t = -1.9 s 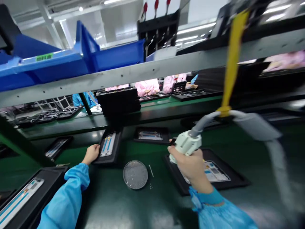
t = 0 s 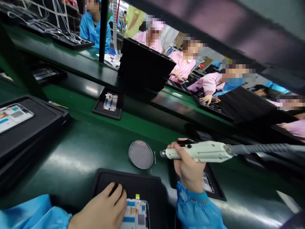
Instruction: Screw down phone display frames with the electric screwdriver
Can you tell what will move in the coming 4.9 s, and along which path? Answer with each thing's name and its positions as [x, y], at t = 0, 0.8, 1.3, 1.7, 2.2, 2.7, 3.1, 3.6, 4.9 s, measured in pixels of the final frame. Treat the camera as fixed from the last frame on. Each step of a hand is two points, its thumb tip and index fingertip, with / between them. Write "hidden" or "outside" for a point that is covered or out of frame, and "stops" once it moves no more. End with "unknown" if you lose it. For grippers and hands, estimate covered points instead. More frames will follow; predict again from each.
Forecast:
white electric screwdriver: [198, 152] [164, 138] [163, 138] [185, 150] [191, 183] [168, 180] [161, 181] [155, 180] [154, 180]
left hand: [128, 220]/[126, 201] [125, 213]/[128, 212] [126, 216]/[124, 211] [128, 215]/[129, 193] [125, 221]/[129, 196] [125, 221]/[129, 196] [126, 220]/[128, 197] [127, 220]/[128, 199] [127, 221]/[128, 201]
right hand: [174, 143]/[180, 141] [146, 134]/[149, 132] [144, 135]/[148, 133] [164, 143]/[168, 138] [182, 172]/[185, 162] [152, 176]/[152, 166] [143, 178]/[143, 167] [141, 177]/[139, 166] [139, 177]/[139, 167]

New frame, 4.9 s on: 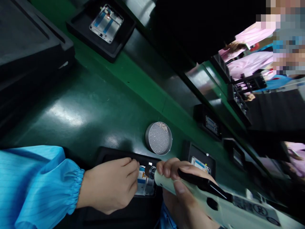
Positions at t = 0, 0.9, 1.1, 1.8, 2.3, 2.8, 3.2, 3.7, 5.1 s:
white electric screwdriver: [222, 206] [233, 206] outside outside outside outside outside outside outside
phone display frame with blue strips: [135, 180] [135, 181] [148, 194] outside outside outside outside outside outside
left hand: [132, 197]/[134, 179] [131, 194]/[133, 175] [136, 195]/[146, 186] outside/[148, 222] outside outside outside outside outside
right hand: [176, 179]/[184, 169] [181, 176]/[189, 169] [269, 194]/[287, 188] outside outside outside outside outside [304, 205]/outside

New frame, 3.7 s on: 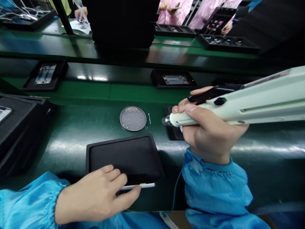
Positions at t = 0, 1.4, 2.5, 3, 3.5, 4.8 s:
white electric screwdriver: [237, 106] [223, 105] [226, 103] [228, 99] [226, 95] [244, 88]
black foam tray: [124, 163] [124, 163] [124, 163] [124, 163] [122, 163] [139, 150]
phone display frame with blue strips: [132, 186] [131, 186] [131, 184] [121, 166] [119, 163] [131, 153]
left hand: [121, 191]/[138, 185] [121, 195]/[133, 188] [120, 196]/[130, 189] [117, 156]/[122, 155] [112, 140]/[112, 142] [112, 141]/[111, 140]
right hand: [185, 104]/[196, 96] [179, 105]/[190, 98] [178, 104]/[188, 97] [175, 103]/[183, 96] [185, 94]/[192, 90] [212, 83]/[219, 80]

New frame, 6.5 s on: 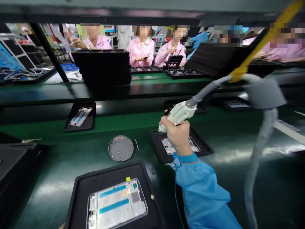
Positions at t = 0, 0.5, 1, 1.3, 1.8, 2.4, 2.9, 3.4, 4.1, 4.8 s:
white electric screwdriver: [179, 114] [146, 130] [119, 128] [120, 128] [118, 128] [111, 175] [123, 166] [153, 152] [149, 150] [174, 133]
phone display frame with blue strips: hidden [117, 213] [116, 203] stops
right hand: [161, 117]/[163, 118] [129, 131]/[135, 125] [107, 132]/[111, 128] [108, 133]/[112, 129] [107, 132]/[111, 128] [107, 177]/[102, 169] [120, 165]/[115, 157] [144, 148]/[142, 140] [145, 142]/[147, 136] [147, 133]/[151, 129]

